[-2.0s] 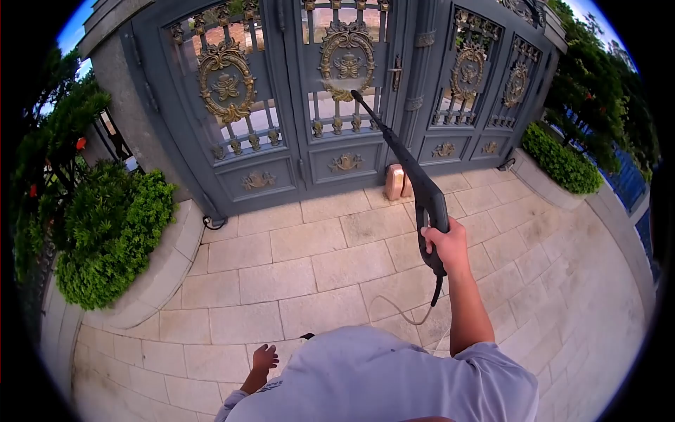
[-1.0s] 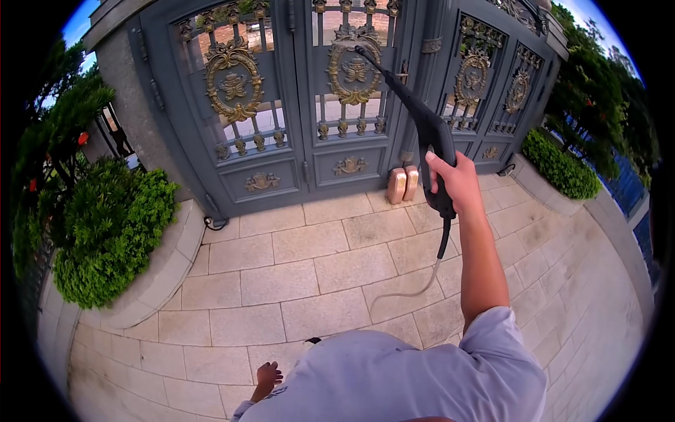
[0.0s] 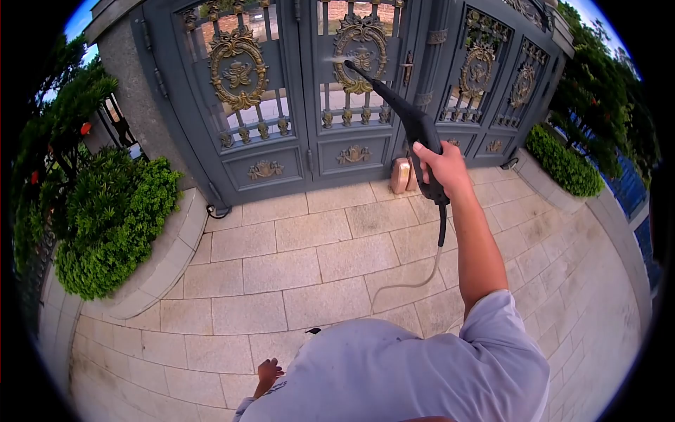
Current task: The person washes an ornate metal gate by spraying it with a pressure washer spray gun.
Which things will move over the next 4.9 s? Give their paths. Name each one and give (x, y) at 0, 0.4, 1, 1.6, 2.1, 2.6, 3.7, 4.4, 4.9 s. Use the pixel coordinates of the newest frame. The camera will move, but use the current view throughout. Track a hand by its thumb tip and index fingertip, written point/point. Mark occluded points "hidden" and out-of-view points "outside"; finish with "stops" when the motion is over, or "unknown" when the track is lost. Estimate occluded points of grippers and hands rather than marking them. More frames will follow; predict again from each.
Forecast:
black pressure washer spray gun: (416, 122) (414, 100) (433, 90) (455, 75) (476, 92) (487, 95) (482, 102) (484, 109) (508, 81)
left hand: (278, 362)/(277, 365) (277, 364)/(276, 365) (298, 386)/(297, 390) (305, 416)/(305, 416) outside outside outside (330, 421)/(333, 421) (347, 421)/outside
right hand: (415, 145)/(424, 154) (413, 118)/(423, 130) (431, 101)/(442, 115) (454, 78)/(460, 92) (473, 89)/(479, 102) (482, 93)/(486, 105) (478, 99)/(481, 111) (484, 103)/(486, 115) (507, 81)/(509, 94)

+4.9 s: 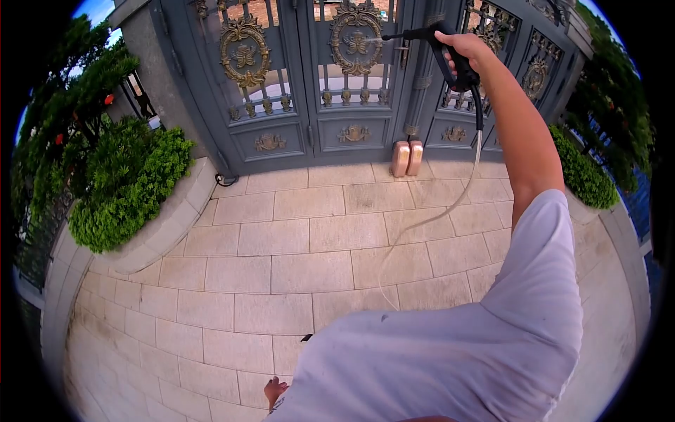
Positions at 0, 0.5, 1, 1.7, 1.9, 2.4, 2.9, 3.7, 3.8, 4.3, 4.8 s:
black pressure washer spray gun: (437, 34) (435, 6) outside outside outside outside (439, 21) (438, 23) (439, 23) (439, 25) (449, 48)
right hand: (433, 34)/(442, 47) (432, 6)/(443, 23) outside/(420, 12) outside/(437, 10) outside outside/(447, 4) (439, 30)/(452, 41) (434, 35)/(447, 42) (435, 35)/(447, 42) (436, 35)/(448, 44) (445, 57)/(457, 67)

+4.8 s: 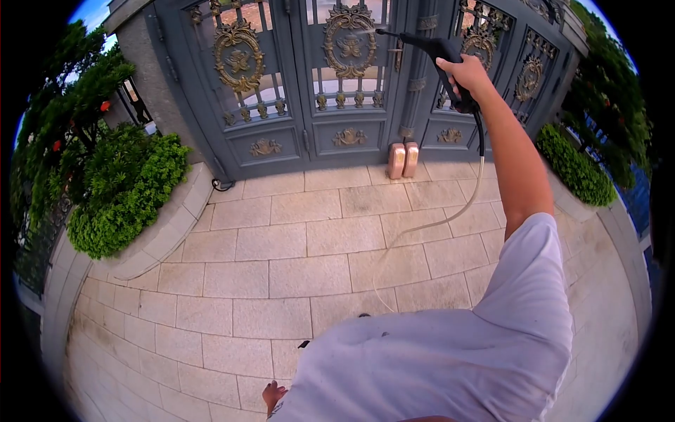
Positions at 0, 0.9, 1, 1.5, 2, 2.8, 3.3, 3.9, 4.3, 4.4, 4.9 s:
black pressure washer spray gun: (441, 50) (431, 96) (429, 94) (414, 45) (398, 79) (407, 76) (407, 95) (412, 104) (422, 117) (418, 131) (414, 152)
right hand: (437, 60)/(449, 69) (430, 102)/(439, 113) (429, 99)/(437, 111) (409, 58)/(421, 67) (392, 91)/(405, 98) (402, 93)/(413, 98) (404, 111)/(412, 114) (408, 120)/(416, 120) (417, 137)/(424, 139) (414, 149)/(420, 152) (410, 176)/(413, 177)

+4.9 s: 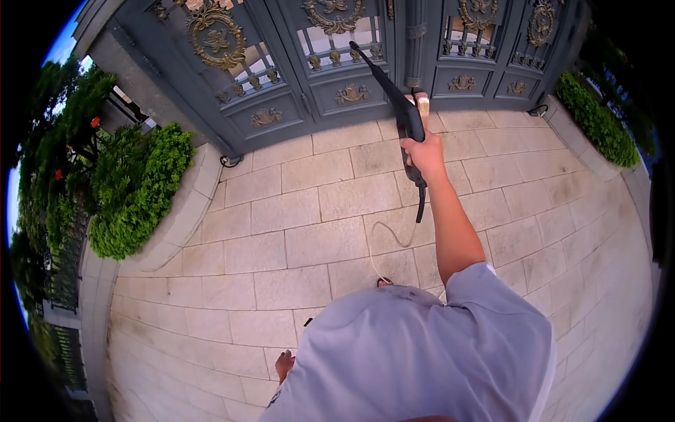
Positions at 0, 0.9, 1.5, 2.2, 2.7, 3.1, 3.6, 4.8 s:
black pressure washer spray gun: (405, 111) (425, 107) (419, 108) (412, 112) (411, 100) (410, 105) (409, 101) (393, 107)
left hand: (296, 354)/(289, 354) (312, 341)/(310, 343) (306, 339)/(304, 343) (301, 344)/(301, 349) (307, 345)/(303, 346) (311, 346)/(307, 345) stops
right hand: (402, 140)/(408, 141) (425, 133)/(433, 136) (419, 134)/(426, 138) (413, 138)/(421, 139) (412, 125)/(420, 127) (410, 131)/(419, 133) (410, 127)/(419, 130) (398, 132)/(405, 136)

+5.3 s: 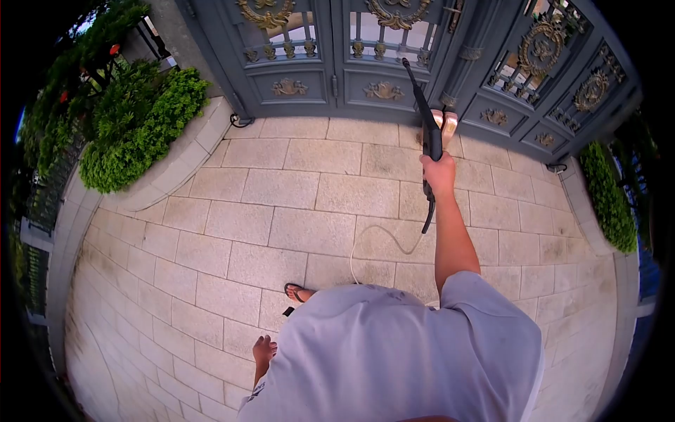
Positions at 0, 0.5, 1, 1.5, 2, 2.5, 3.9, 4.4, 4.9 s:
black pressure washer spray gun: (429, 126) (421, 113) (414, 116) (412, 121) (412, 121) (402, 127) (431, 127) (432, 126) (435, 134)
right hand: (426, 156)/(432, 160) (418, 145)/(425, 148) (409, 147)/(418, 148) (411, 150)/(417, 153) (411, 152)/(418, 154) (401, 154)/(406, 157) (421, 149)/(423, 155) (421, 151)/(424, 156) (426, 158)/(427, 161)

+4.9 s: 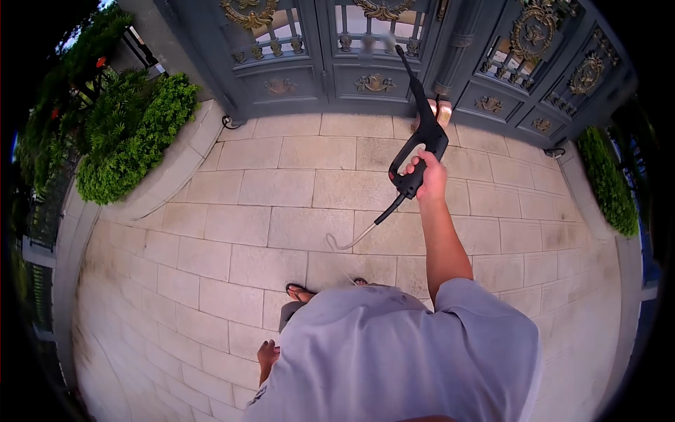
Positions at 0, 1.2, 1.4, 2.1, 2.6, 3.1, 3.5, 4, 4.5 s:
black pressure washer spray gun: (428, 126) (325, 23) (280, 6) (189, 46) (187, 53) (129, 16) (91, 43) (83, 25) hidden
left hand: (278, 345)/(274, 343) (219, 312)/(217, 309) (217, 308)/(218, 307) (208, 301)/(210, 300) (200, 255)/(200, 254) (174, 274)/(176, 275) (175, 294)/(175, 293) (169, 278)/(172, 278) (176, 298)/(175, 295)
right hand: (421, 151)/(422, 154) (309, 103)/(324, 110) (275, 92)/(292, 93) (191, 94)/(202, 90) (189, 89)/(197, 86) (135, 43)/(141, 43) (98, 63)/(101, 64) (87, 35)/(90, 36) unknown

